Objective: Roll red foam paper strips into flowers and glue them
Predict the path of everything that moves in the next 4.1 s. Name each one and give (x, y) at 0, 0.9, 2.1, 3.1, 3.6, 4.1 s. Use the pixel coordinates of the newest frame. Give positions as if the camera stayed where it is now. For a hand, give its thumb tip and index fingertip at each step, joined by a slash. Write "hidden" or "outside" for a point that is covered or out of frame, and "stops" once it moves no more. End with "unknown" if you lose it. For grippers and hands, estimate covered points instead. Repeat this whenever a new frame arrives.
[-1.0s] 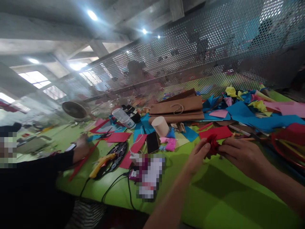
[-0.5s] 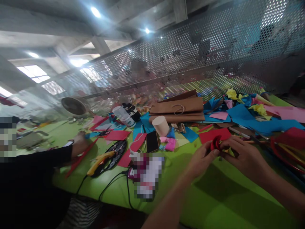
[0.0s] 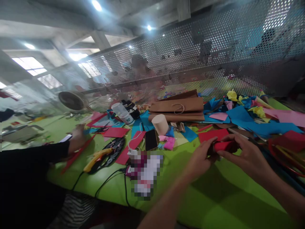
red foam paper flower: (223, 147) (220, 150) (213, 146) (209, 142) stops
left hand: (220, 157)/(218, 138) (229, 162)/(224, 147) (213, 150)/(214, 145) (214, 146)/(212, 145) (213, 145)/(214, 143) (213, 147)/(215, 144)
right hand: (219, 149)/(222, 141) (219, 148)/(219, 139) (221, 153)/(219, 155) (227, 154)/(221, 152) unknown

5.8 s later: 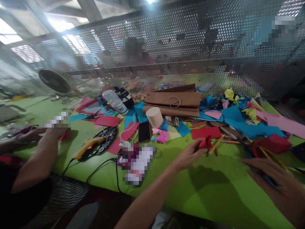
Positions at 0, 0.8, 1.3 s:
right hand: (251, 172)/(244, 163) (215, 161)/(208, 155) (215, 162)/(206, 154)

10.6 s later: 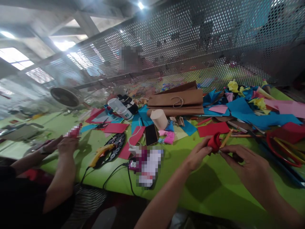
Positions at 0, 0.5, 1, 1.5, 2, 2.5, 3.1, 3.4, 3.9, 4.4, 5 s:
right hand: (222, 154)/(222, 151) (220, 153)/(221, 152) (221, 154)/(220, 154) (219, 154)/(217, 155) (221, 154)/(218, 152) (218, 155)/(214, 155) (218, 156)/(213, 154) (221, 154)/(219, 152) (221, 153)/(215, 153) (222, 153)/(218, 151) (219, 155)/(214, 154)

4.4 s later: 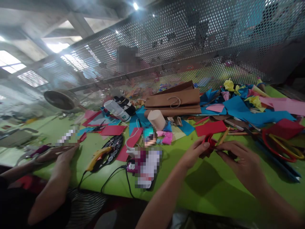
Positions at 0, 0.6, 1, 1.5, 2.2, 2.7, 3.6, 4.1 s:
left hand: (211, 143)/(215, 142) (216, 149)/(215, 141) (216, 155)/(215, 140) stops

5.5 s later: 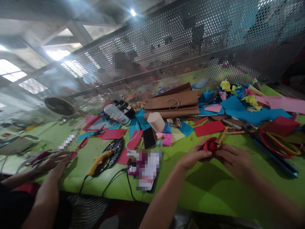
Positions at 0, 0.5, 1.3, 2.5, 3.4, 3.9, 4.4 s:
left hand: (213, 155)/(216, 143) (213, 154)/(216, 142) (214, 154)/(216, 141) (220, 158)/(217, 140) (214, 149)/(213, 144) stops

